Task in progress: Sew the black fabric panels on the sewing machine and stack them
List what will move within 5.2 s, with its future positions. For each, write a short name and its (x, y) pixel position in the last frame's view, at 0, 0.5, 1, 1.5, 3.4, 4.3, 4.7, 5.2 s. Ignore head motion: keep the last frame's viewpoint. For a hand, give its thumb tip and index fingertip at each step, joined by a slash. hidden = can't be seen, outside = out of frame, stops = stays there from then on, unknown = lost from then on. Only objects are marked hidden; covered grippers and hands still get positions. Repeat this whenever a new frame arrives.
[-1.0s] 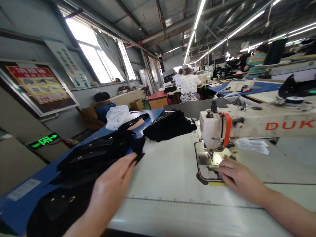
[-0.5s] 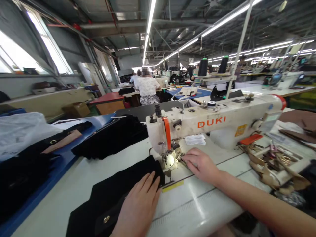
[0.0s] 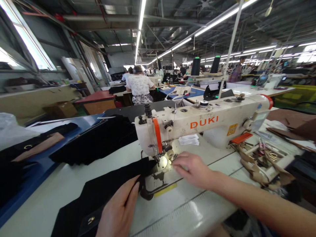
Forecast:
black fabric panel with gold ring: (101, 197) (98, 207) (98, 205) (96, 207) (111, 187) (101, 204) (102, 202) (103, 201)
white fabric label: hidden hidden hidden hidden (190, 139) (150, 173) stops
left hand: (137, 188)/(139, 177) (144, 194)/(147, 183) (136, 189)/(143, 179) (142, 198)/(146, 180) (153, 185)/(149, 166) (142, 175)/(151, 175) (145, 176)/(155, 176) (149, 177)/(155, 175)
right hand: (175, 167)/(171, 170) (161, 186)/(151, 180) (146, 178)/(152, 168) (149, 178)/(153, 166) (191, 143)/(191, 138) (158, 198)/(154, 195) stops

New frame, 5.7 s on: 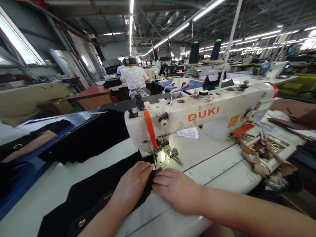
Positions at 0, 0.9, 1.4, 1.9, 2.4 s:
black fabric panel with gold ring: (98, 197) (99, 197) (105, 190) (107, 188) (107, 183)
white fabric label: (152, 167) (132, 175) (134, 169) (135, 167) (134, 165)
left hand: (148, 171)/(155, 170) (152, 188)/(154, 171) (154, 178)/(157, 164) (155, 177)/(158, 163) (155, 173)/(157, 160)
right hand: (156, 194)/(152, 191) (157, 172)/(158, 173) (159, 167)/(160, 168) stops

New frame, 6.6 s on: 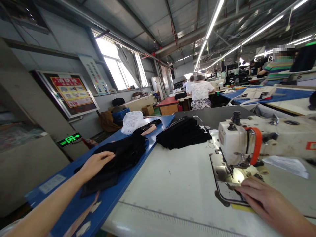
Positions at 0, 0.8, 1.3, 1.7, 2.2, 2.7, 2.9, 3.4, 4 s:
black fabric panel with gold ring: (118, 161) (176, 184) (188, 177) (193, 171) (194, 169) (195, 172) (196, 177) (189, 178) (190, 176)
white fabric label: hidden hidden hidden hidden (283, 156) (286, 157) (255, 188) (224, 174) (230, 179)
right hand: (241, 195)/(234, 191) (242, 187)/(238, 191) (244, 182)/(242, 186) (297, 165)/(295, 169) (301, 164)/(297, 167) (305, 166)/(299, 169) (270, 190)/(266, 193) (243, 194)/(236, 191) (242, 204)/(233, 198)

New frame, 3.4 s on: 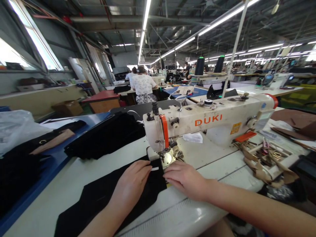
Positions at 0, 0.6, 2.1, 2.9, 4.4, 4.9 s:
black fabric panel with gold ring: (110, 196) (115, 190) (118, 187) (124, 177) hidden hidden
white fabric label: (153, 169) (160, 170) (142, 171) (145, 164) hidden hidden
left hand: (148, 171)/(152, 170) (155, 173)/(162, 173) (160, 179)/(163, 168) (163, 171)/(165, 162) unknown
right hand: (167, 180)/(163, 179) (166, 190)/(161, 188) (167, 170)/(167, 171) (168, 167)/(168, 169) (170, 172)/(167, 175) (169, 172)/(167, 179)

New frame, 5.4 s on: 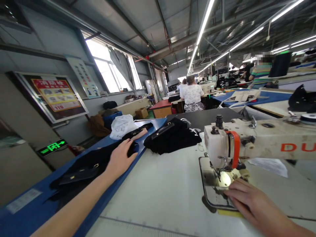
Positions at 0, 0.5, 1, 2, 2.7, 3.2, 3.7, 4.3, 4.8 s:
black fabric panel with gold ring: (86, 170) (88, 171) (158, 203) (178, 193) (183, 178) (183, 184) (180, 186) (180, 185) (180, 183)
white fabric label: hidden hidden hidden hidden (265, 157) (239, 185) (214, 180) (219, 184) (219, 183)
left hand: (130, 153)/(126, 146) (89, 168)/(93, 166) (180, 191)/(184, 198) (186, 199)/(189, 183) (199, 202)/(204, 186) (212, 210)/(223, 198) (205, 182)/(211, 182) (213, 186)/(222, 190) (212, 186)/(221, 188)
right hand: (232, 196)/(227, 201) (232, 196)/(226, 201) (231, 193)/(226, 198) (233, 188)/(225, 188) (277, 165)/(276, 169) (254, 190)/(253, 195) (228, 202)/(221, 198) (228, 212)/(222, 208) (229, 213)/(221, 208)

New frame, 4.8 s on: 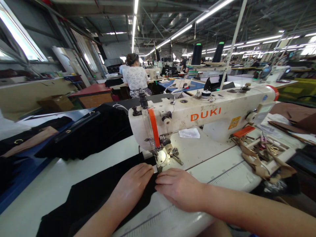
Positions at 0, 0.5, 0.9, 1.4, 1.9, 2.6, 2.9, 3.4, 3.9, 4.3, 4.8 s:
black fabric panel with gold ring: (100, 196) (100, 195) (103, 196) (107, 187) (108, 182) (107, 178) (96, 199) (57, 206) (80, 128) (82, 130) (82, 130)
white fabric label: (154, 169) (154, 168) (130, 175) (133, 167) (133, 164) (133, 161) hidden hidden hidden hidden hidden
left hand: (146, 176)/(156, 173) (146, 175)/(155, 172) (152, 183)/(156, 171) (155, 175)/(158, 163) (155, 174)/(158, 162) (154, 167)/(157, 156) (146, 185)/(152, 167) (30, 223)/(51, 198) (87, 136)/(85, 127) outside outside
right hand: (160, 194)/(155, 192) (160, 192)/(156, 191) (159, 172)/(160, 173) (160, 166)/(162, 168) (161, 166)/(163, 168) (161, 165)/(164, 167) (163, 168)/(163, 171) (162, 172)/(161, 177) (163, 171)/(159, 177) (163, 177)/(159, 180) (163, 177)/(159, 180)

